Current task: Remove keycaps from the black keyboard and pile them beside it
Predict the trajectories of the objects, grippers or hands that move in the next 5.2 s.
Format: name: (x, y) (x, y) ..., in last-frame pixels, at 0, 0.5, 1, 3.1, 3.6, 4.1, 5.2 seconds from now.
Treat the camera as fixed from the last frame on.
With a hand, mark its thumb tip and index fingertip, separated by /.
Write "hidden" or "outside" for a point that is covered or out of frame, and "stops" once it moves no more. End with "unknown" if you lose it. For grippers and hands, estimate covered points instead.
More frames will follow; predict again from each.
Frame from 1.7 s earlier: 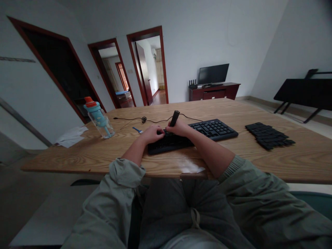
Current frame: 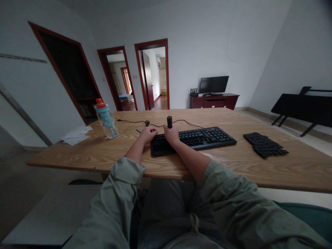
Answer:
black keycap puller tool: (170, 123) (159, 128) (187, 118) (301, 134) (302, 135) (303, 137) (286, 155)
right hand: (165, 126)/(165, 130) (156, 131)/(158, 135) (177, 119)/(181, 123) (275, 137)/(280, 143) (275, 138)/(281, 145) (276, 140)/(280, 146) (277, 162)/(277, 156)

